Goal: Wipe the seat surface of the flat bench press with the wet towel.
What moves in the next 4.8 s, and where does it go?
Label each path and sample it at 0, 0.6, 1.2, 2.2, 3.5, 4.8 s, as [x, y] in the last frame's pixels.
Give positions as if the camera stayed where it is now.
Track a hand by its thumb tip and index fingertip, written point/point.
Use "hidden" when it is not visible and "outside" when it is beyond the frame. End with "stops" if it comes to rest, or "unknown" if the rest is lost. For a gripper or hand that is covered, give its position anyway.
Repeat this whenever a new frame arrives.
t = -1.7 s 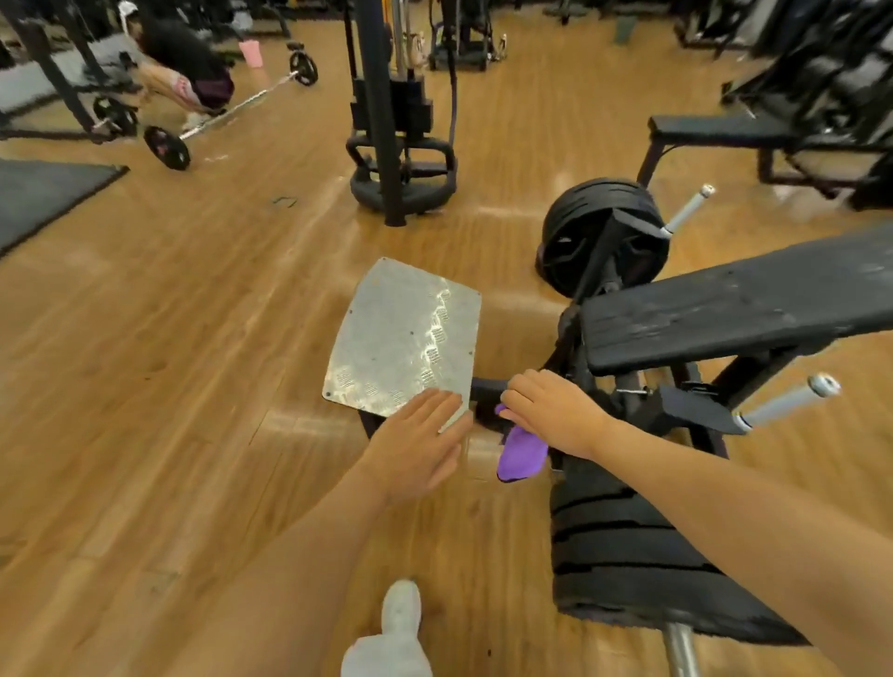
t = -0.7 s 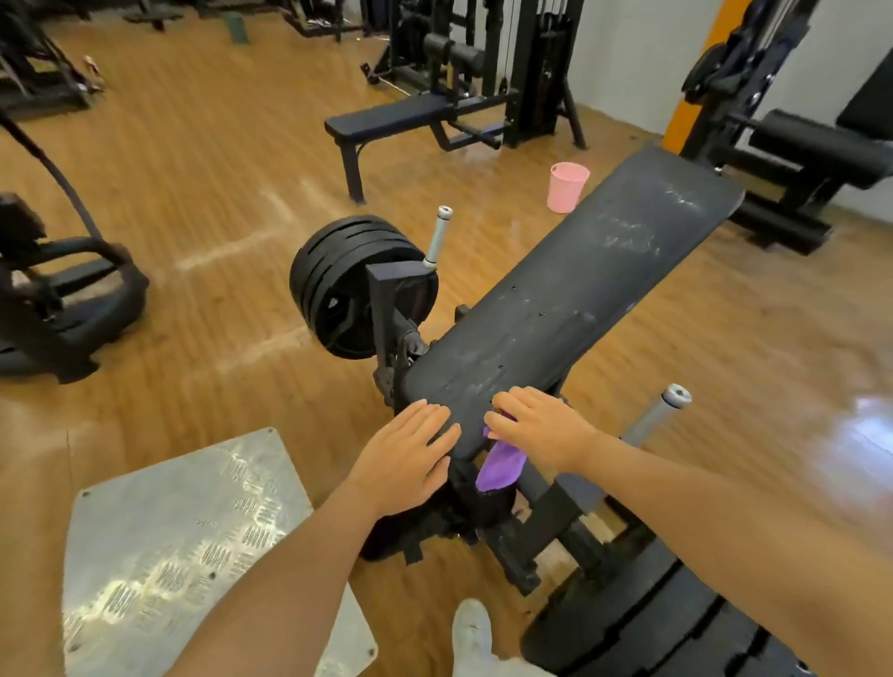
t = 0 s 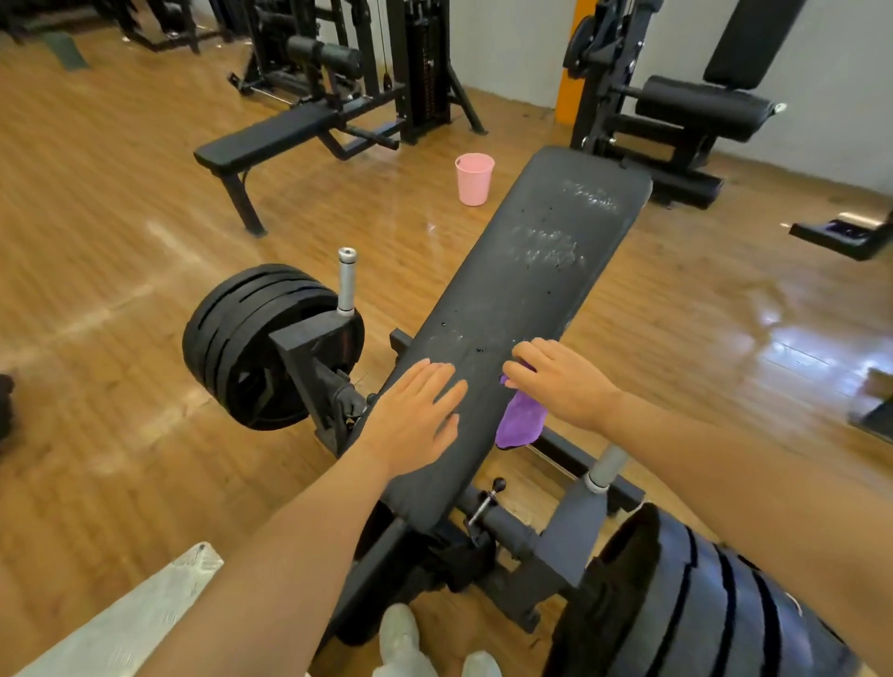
purple towel: [520, 417] [521, 321] [615, 192] [618, 190] [617, 190] [621, 172]
left hand: [454, 410]/[456, 381] [451, 322]/[459, 302] [548, 232]/[552, 212] [570, 212]/[582, 189] stops
right hand: [510, 381]/[516, 375] [525, 270]/[539, 281] [624, 142]/[633, 146] [598, 191]/[615, 178] [609, 180]/[626, 170] [613, 166]/[637, 152]

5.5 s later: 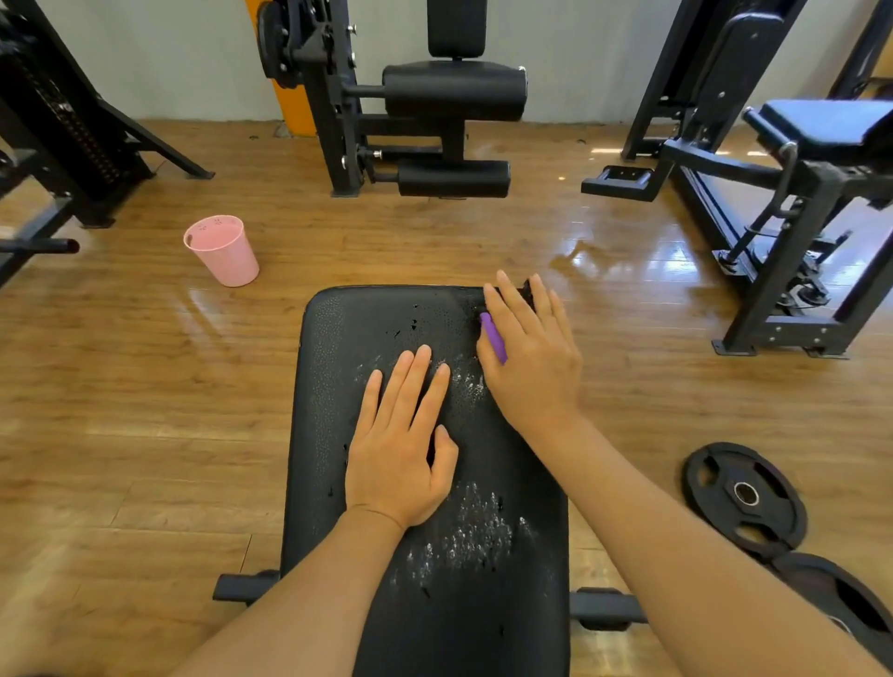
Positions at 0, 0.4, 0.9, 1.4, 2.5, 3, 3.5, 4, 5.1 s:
purple towel: [500, 335] [517, 457] [526, 496] [517, 519] [526, 613] [527, 658] outside [512, 522] outside
left hand: [438, 421]/[437, 361] [439, 424]/[440, 364] [439, 420]/[440, 362] [440, 419]/[438, 361] [466, 480]/[464, 416] [439, 544]/[436, 476] [434, 541]/[433, 478] [435, 542]/[434, 478] [441, 610]/[436, 543]
right hand: [485, 324]/[492, 287] [508, 437]/[530, 393] [515, 481]/[533, 431] [506, 499]/[525, 447] [509, 595]/[536, 538] [508, 637]/[531, 570] outside/[529, 647] [499, 518]/[532, 464] outside

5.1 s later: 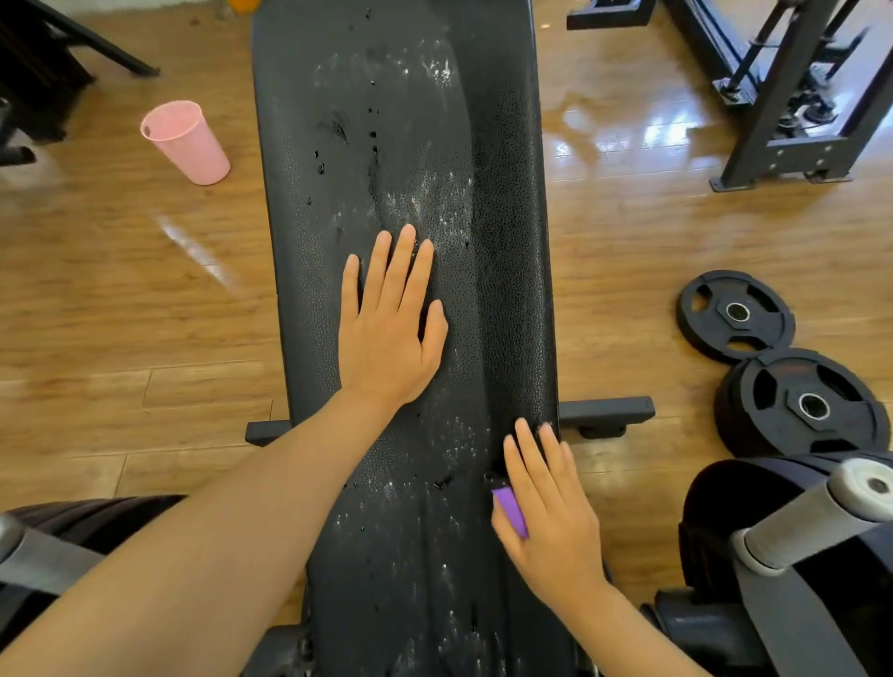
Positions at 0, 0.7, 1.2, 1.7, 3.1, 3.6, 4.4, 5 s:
purple towel: [515, 508] [519, 522] [494, 322] [519, 500] [516, 492] [519, 637] outside [540, 598]
left hand: [431, 296]/[419, 240] [444, 366]/[439, 311] [440, 374]/[438, 317] [440, 375]/[438, 318] [436, 373]/[437, 320] [444, 507]/[435, 451] [463, 597]/[443, 534] [460, 600]/[441, 543]
right hand: [495, 493]/[508, 434] [499, 500]/[513, 444] [484, 303]/[505, 260] [511, 485]/[516, 438] [513, 455]/[522, 421] [479, 615]/[517, 559] outside/[532, 628] [525, 595]/[535, 554]

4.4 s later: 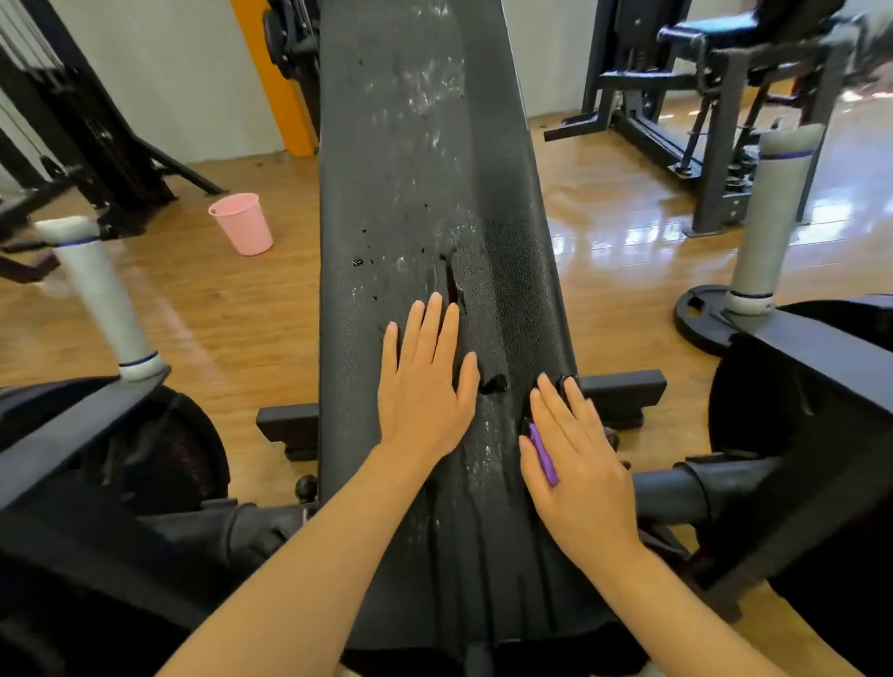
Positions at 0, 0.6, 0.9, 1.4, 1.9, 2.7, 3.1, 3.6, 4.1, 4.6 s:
purple towel: [546, 451] [544, 370] [574, 562] [560, 583] [517, 475] [481, 480] [525, 607] [521, 615] [508, 623] [466, 569]
left hand: [467, 353]/[448, 306] [465, 361]/[446, 312] [465, 361]/[447, 312] [464, 361]/[446, 313] [463, 365]/[448, 313] [405, 458]/[399, 404] [406, 458]/[398, 404] [404, 458]/[398, 404] [392, 462]/[395, 408] [395, 461]/[400, 409]
right hand: [526, 439]/[538, 388] [528, 361]/[535, 324] [553, 540]/[552, 489] [541, 556]/[544, 501] [502, 455]/[504, 413] [459, 465]/[468, 415] [495, 579]/[479, 533] [499, 596]/[491, 536] [482, 604]/[482, 543] [437, 573]/[440, 487]

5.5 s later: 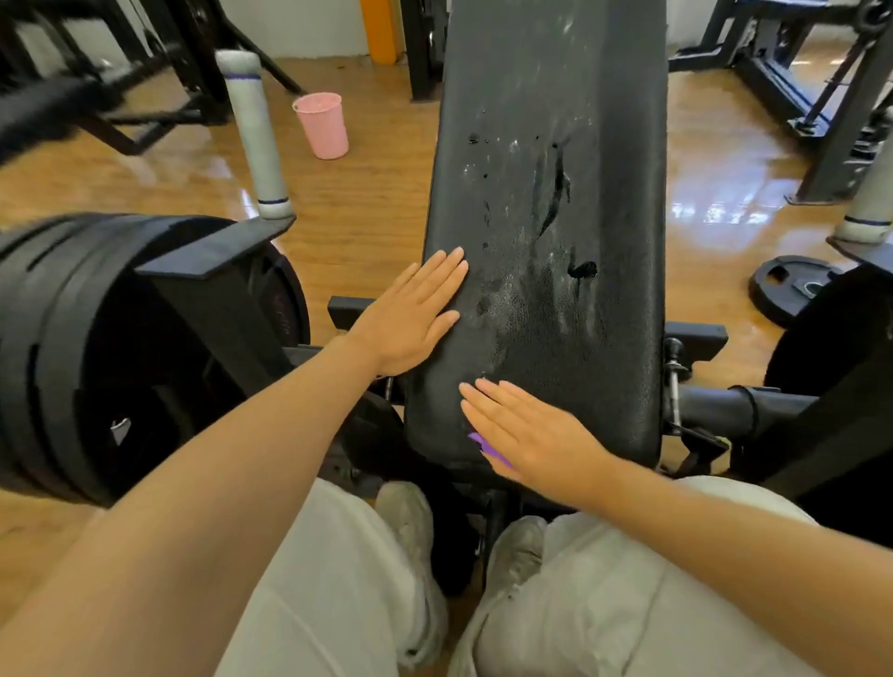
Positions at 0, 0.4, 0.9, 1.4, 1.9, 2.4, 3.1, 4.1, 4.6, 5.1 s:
purple towel: [493, 445] [488, 413] [468, 367] [482, 312] [480, 331] [470, 339] [412, 437] [533, 365] [555, 253] [573, 280]
left hand: [456, 310]/[460, 259] [446, 307]/[459, 263] [439, 303]/[458, 259] [439, 305]/[458, 262] [431, 296]/[457, 253] [425, 285]/[456, 247] [426, 287]/[455, 251] [483, 359]/[462, 318] stops
right hand: [480, 426]/[472, 392] [475, 398]/[474, 356] [459, 354]/[471, 318] [482, 283]/[515, 251] [487, 299]/[520, 269] [473, 311]/[505, 276] [402, 409]/[408, 368] [498, 378]/[526, 297] [538, 252]/[563, 212] [556, 275]/[585, 229]

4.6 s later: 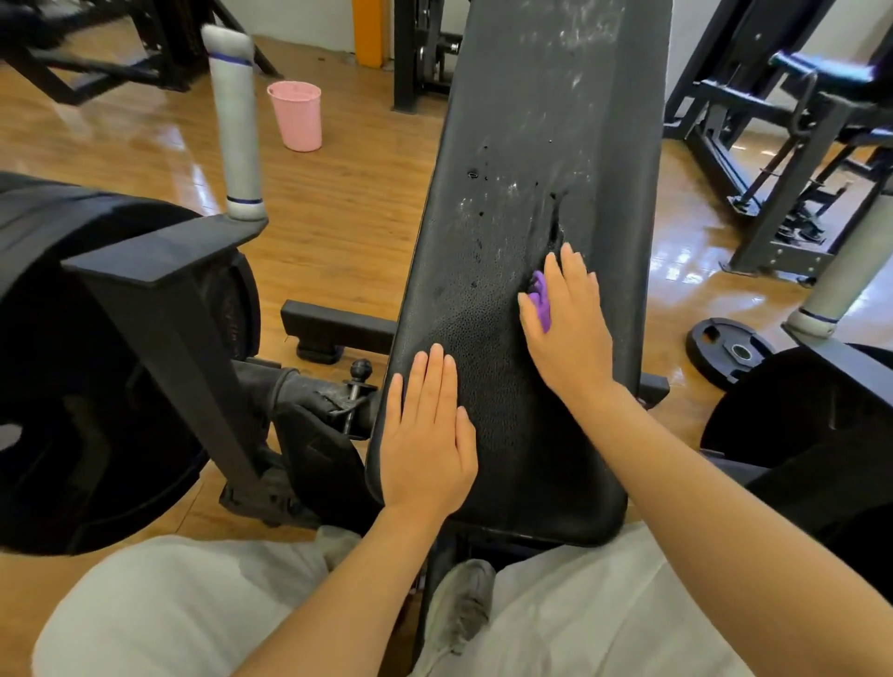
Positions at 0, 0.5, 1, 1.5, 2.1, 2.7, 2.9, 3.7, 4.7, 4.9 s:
purple towel: [541, 302] [557, 332] [540, 353] [560, 293] [561, 298] [516, 282] [560, 440] [476, 282] [413, 370] [418, 334]
left hand: [455, 406]/[440, 358] [456, 408]/[441, 358] [455, 409]/[442, 358] [462, 413]/[444, 359] [476, 415]/[473, 362] [462, 413]/[462, 366] [464, 412]/[459, 363] [453, 413]/[436, 368] [435, 416]/[395, 376] [436, 415]/[395, 375]
right hand: [525, 298]/[553, 261] [542, 325]/[574, 283] [521, 348]/[541, 298] [545, 295]/[569, 253] [543, 295]/[566, 251] [499, 286]/[508, 239] [536, 434]/[534, 384] [459, 284]/[459, 239] [396, 370]/[374, 335] [406, 330]/[387, 299]

